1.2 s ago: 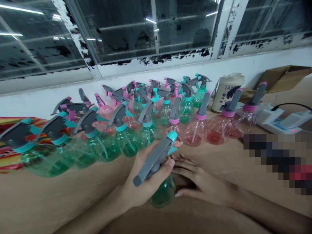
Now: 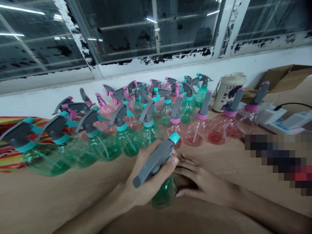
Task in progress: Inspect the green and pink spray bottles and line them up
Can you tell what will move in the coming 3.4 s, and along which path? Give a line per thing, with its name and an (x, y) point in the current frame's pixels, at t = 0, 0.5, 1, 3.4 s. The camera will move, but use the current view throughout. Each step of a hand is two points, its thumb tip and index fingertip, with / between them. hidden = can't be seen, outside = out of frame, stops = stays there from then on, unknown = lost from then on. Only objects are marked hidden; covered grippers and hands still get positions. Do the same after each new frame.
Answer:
green spray bottle with grey and teal trigger: hidden (162, 174) (162, 174) outside
left hand: (175, 158)/(176, 160) (171, 161)/(172, 163) (171, 160)/(172, 161) outside/(15, 214)
right hand: (181, 198)/(169, 170) (181, 198)/(170, 170) (182, 197)/(170, 170) (177, 190)/(170, 170)

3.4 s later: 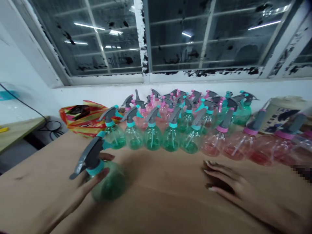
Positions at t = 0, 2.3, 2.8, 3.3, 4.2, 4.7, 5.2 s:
green spray bottle with grey and teal trigger: (101, 171) (66, 136) (66, 136) (82, 131) (94, 128) stops
green spray bottle with grey and teal trigger: (113, 131) (110, 133) (107, 167) (113, 170) (184, 174) (222, 181) (220, 168)
left hand: (106, 166)/(110, 160) (115, 132)/(107, 131) (110, 169)/(100, 156) unknown

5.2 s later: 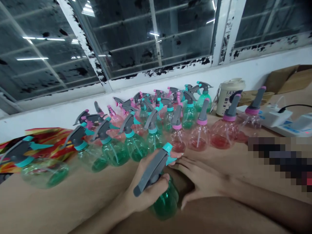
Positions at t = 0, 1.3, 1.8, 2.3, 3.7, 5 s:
green spray bottle with grey and teal trigger: (161, 186) (158, 183) (157, 182) (157, 180) stops
left hand: (169, 176)/(176, 163) (163, 173)/(168, 167) (164, 168)/(170, 165) (165, 168)/(170, 160) (168, 171)/(174, 159) (166, 171)/(175, 159)
right hand: (183, 210)/(168, 167) (177, 184)/(171, 168) stops

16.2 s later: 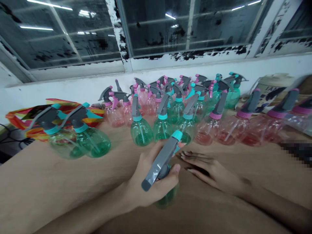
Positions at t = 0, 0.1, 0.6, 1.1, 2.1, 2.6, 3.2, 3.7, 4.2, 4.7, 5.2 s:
green spray bottle with grey and teal trigger: (164, 174) (164, 175) (164, 175) (162, 172) (164, 174) (164, 173) (164, 171) (165, 173) (163, 173) (165, 174) (161, 183)
left hand: (175, 167)/(180, 145) (175, 167)/(181, 146) (177, 165)/(182, 148) (176, 162)/(180, 144) (175, 164)/(180, 144) (174, 165)/(180, 151) (172, 163)/(176, 142) (173, 165)/(182, 147) (178, 165)/(179, 145) (180, 172)/(175, 139) (165, 191)/(163, 159)
right hand: (193, 172)/(181, 158) (193, 173)/(181, 158) (193, 172)/(181, 159) (192, 172)/(181, 158) (193, 173)/(182, 159) (193, 173)/(182, 158) (193, 178)/(183, 158) (197, 188)/(184, 159) (195, 185)/(184, 157) (193, 182)/(182, 157) (192, 182)/(182, 157)

